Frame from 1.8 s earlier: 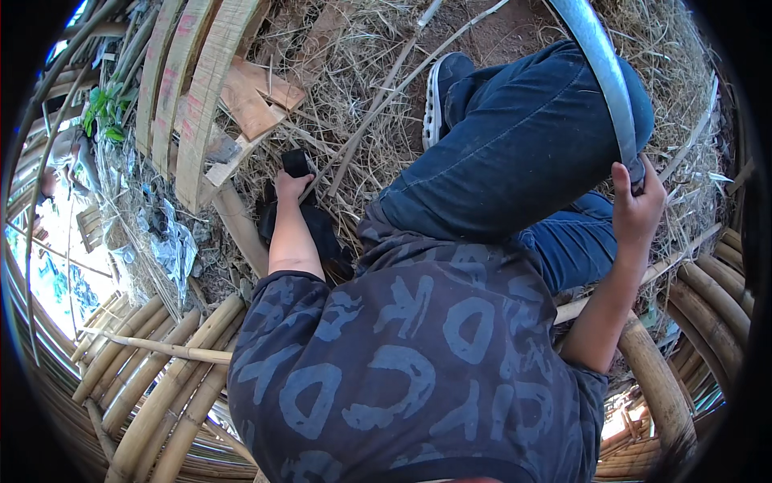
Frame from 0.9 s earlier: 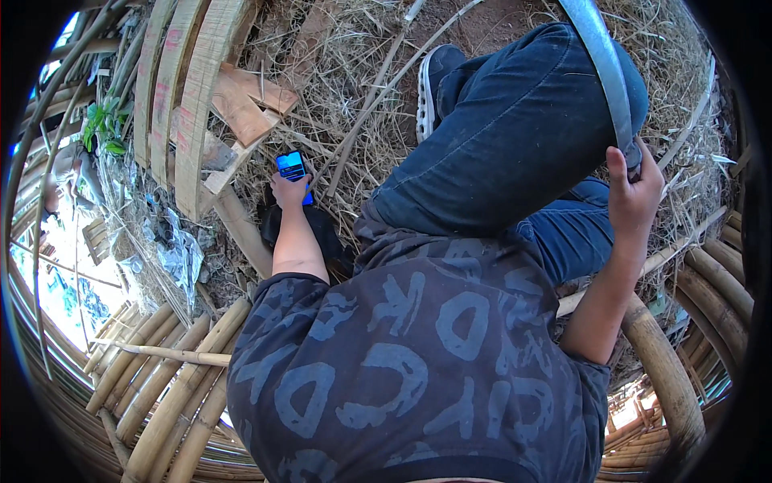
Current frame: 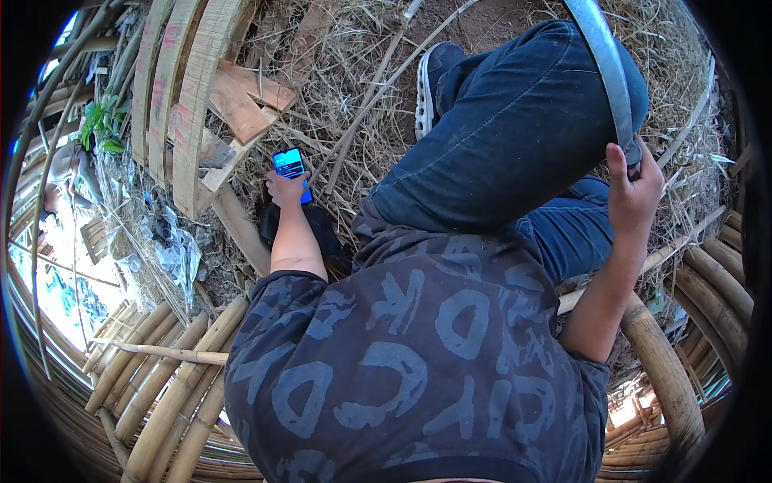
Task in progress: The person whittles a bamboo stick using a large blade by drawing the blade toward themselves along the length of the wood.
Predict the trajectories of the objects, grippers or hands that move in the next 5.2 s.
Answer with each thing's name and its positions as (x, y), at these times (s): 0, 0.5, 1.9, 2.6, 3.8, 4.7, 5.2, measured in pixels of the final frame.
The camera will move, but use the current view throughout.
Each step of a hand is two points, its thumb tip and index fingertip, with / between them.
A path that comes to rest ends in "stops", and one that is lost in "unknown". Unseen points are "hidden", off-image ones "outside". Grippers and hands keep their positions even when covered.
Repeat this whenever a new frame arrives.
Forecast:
large machete: (603, 48) (604, 50) (588, 51) (525, 69) (519, 70) outside outside
black smartphone: (291, 171) (289, 172) (317, 184) (317, 184) hidden hidden hidden
long thin bamboo stick: (387, 85) (387, 85) (462, 28) (696, 153) (634, 25) outside outside
left hand: (307, 175)/(274, 174) (307, 176)/(271, 174) (353, 108)/(348, 121) (436, 203)/(416, 214) (389, 180)/(378, 203) (359, 168)/(349, 207) (353, 172)/(349, 202)
right hand: (605, 139)/(616, 139) (604, 139)/(616, 142) (596, 155)/(592, 164) (583, 190)/(597, 194) (557, 135)/(602, 136) (570, 27)/(598, 58) (590, 47)/(620, 75)

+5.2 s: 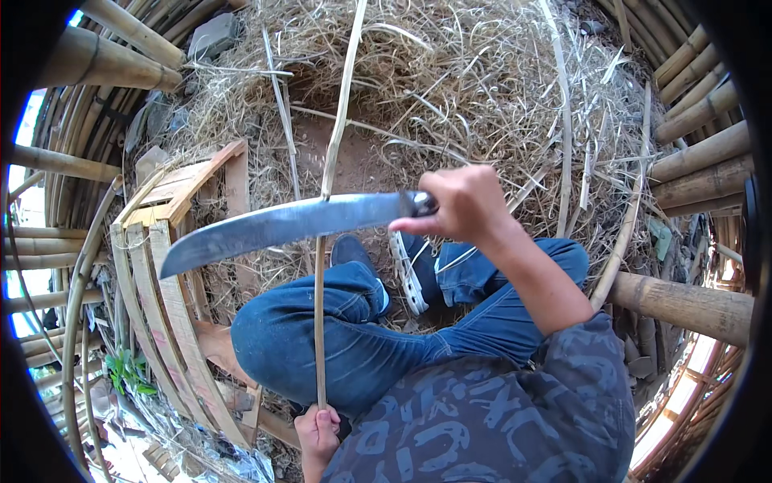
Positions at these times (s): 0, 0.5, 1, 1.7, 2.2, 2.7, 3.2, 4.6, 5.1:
large machete: (311, 219) (310, 271) (295, 269) (284, 336) (240, 213) (260, 259) (244, 223) (274, 208) (273, 228)
long thin bamboo stick: (326, 193) (286, 202) (270, 196) (246, 179) (251, 162) (251, 177) (254, 163) (181, 149) (175, 158)
left hand: (321, 409)/(333, 419) (328, 414)/(342, 425) (329, 409)/(342, 422) (323, 400)/(334, 418) (321, 396)/(335, 412) (332, 396)/(339, 410) (337, 381)/(342, 390) (348, 265)/(345, 287) (337, 271)/(336, 295)
right hand: (394, 234)/(444, 206) (391, 257)/(436, 215) (374, 257)/(425, 209) (348, 325)/(381, 268) (333, 233)/(379, 193) (339, 246)/(380, 191) (345, 236)/(388, 194) (354, 200)/(390, 158) (350, 231)/(394, 168)

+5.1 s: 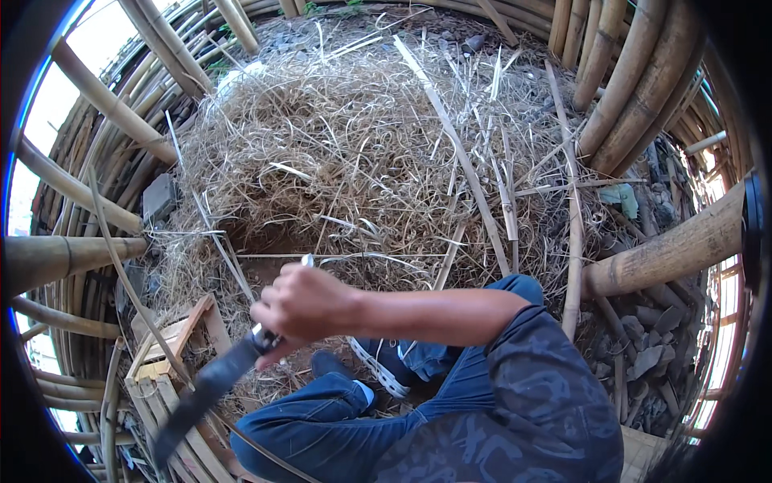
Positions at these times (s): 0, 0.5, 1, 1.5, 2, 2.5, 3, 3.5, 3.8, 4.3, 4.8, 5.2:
large machete: (217, 378) (224, 379) (231, 403) (262, 430) (256, 419) (228, 420) (216, 388) (212, 379) (216, 370) (180, 332) (152, 264) (292, 466)
long thin bamboo stick: (154, 332) (147, 337) (149, 338) (153, 330) (172, 354) (195, 345) (227, 334) (239, 324) (246, 343) (233, 326) (226, 337) (233, 350)
left hand: (298, 389)/(308, 406) (299, 390)/(311, 408) (296, 395)/(310, 414) (297, 405)/(311, 423) (299, 419)/(317, 436) (310, 437)/(331, 453) (355, 480)/outside (357, 474)/(377, 482) (355, 476)/(374, 482) (354, 476)/(373, 482) (349, 478)/outside (349, 481)/outside
right hand: (268, 368)/(284, 314) (272, 368)/(286, 316) (269, 382)/(275, 327) (275, 400)/(266, 347) (256, 393)/(240, 341) (250, 376)/(250, 345) (258, 368)/(254, 329) (249, 364)/(249, 325) (249, 345)/(242, 315) (240, 331)/(246, 295) (227, 286)/(239, 268) (309, 415)/(296, 389)

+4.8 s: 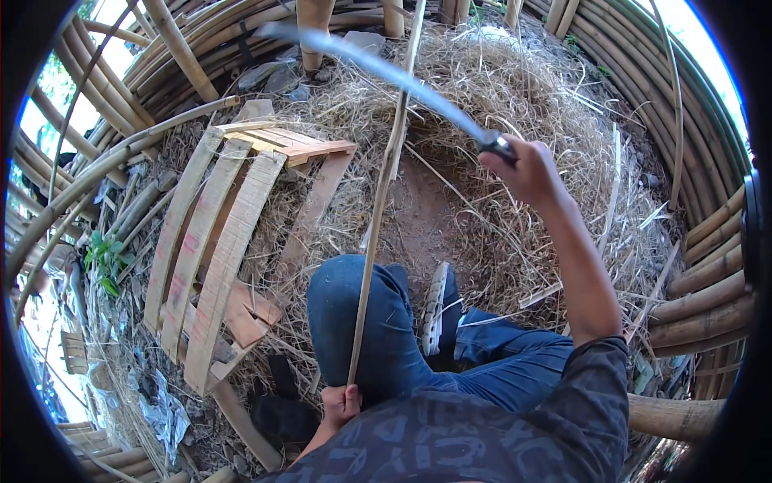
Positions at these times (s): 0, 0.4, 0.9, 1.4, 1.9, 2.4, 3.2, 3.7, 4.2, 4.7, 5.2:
large machete: (404, 82) (349, 321) (392, 229) (436, 235) (473, 250) (461, 260) stops
long thin bamboo stick: (382, 187) (370, 201) (355, 197) (260, 192) (218, 164) (211, 146) (223, 169) (221, 160) (225, 168) (249, 178) (290, 137)
cross-shaped bamboo frame: (452, 190) (452, 190) (452, 190) (452, 190) (452, 190) (452, 190) (452, 190) (488, 203) (526, 199) (532, 213) (532, 213)
left hand: (354, 384)/(356, 405) (351, 387)/(351, 408) (347, 387)/(348, 410) (326, 389)/(331, 411) (311, 391)/(319, 412) (307, 388)/(316, 409) (313, 392)/(323, 410) (318, 392)/(326, 413) (317, 394)/(326, 412) (316, 387)/(328, 406) (319, 386)/(317, 397)
right hand: (480, 161)/(491, 162) (425, 302)/(445, 274) (460, 266)/(482, 250) (452, 307)/(463, 305) (474, 287)/(482, 292) (519, 267)/(522, 265) (612, 261)/(627, 251) (526, 274)/(530, 270) (596, 270)/(597, 273) (652, 274)/(660, 265) (467, 272)/(473, 268)

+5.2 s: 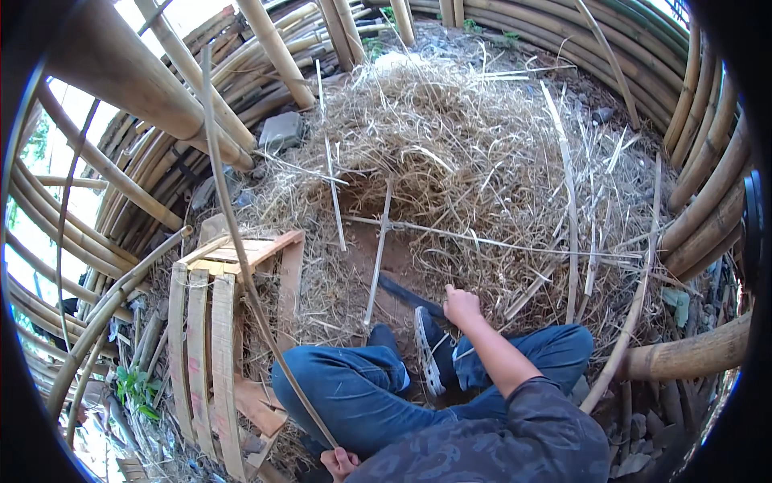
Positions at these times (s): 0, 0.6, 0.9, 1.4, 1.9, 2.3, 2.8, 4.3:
large machete: (416, 301) (416, 301) (416, 301) (416, 301) (416, 301) (422, 303) (441, 304) (483, 335)
long thin bamboo stick: (239, 248) (259, 260) (272, 252) (285, 244) (217, 280) (243, 292) (308, 241) (379, 250)
left hand: (342, 449)/(346, 459) (344, 409)/(346, 422) (350, 392)/(350, 404) (343, 395)/(344, 407) (334, 447)/(347, 461) (333, 455)/(350, 471) (346, 442)/(353, 441) (341, 420)/(342, 438)
right hand: (447, 302)/(452, 295) (421, 291)/(422, 287) (414, 292)/(412, 280) (408, 297)/(409, 290) (430, 281)/(431, 274) (459, 326)/(460, 316) (469, 322)/(469, 314) (498, 335)/(507, 309)

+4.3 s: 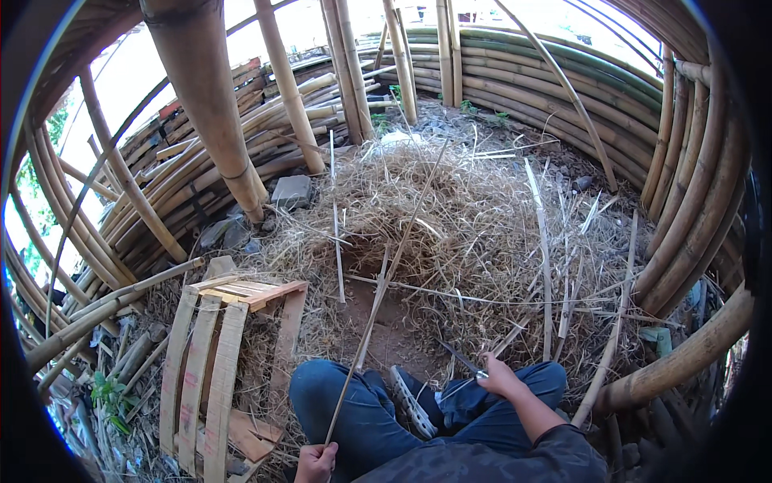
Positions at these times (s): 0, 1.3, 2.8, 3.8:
large machete: (464, 361) (493, 387) (362, 333) (397, 346)
long thin bamboo stick: (380, 296) (401, 326) (391, 340) (431, 351)
left hand: (335, 440)/(334, 459) (332, 448)/(331, 467) (338, 448)/(333, 465) (376, 443)/(373, 456)
right hand: (479, 377)/(487, 355) (473, 385)/(476, 393) (399, 379)/(416, 367) (424, 391)/(437, 375)

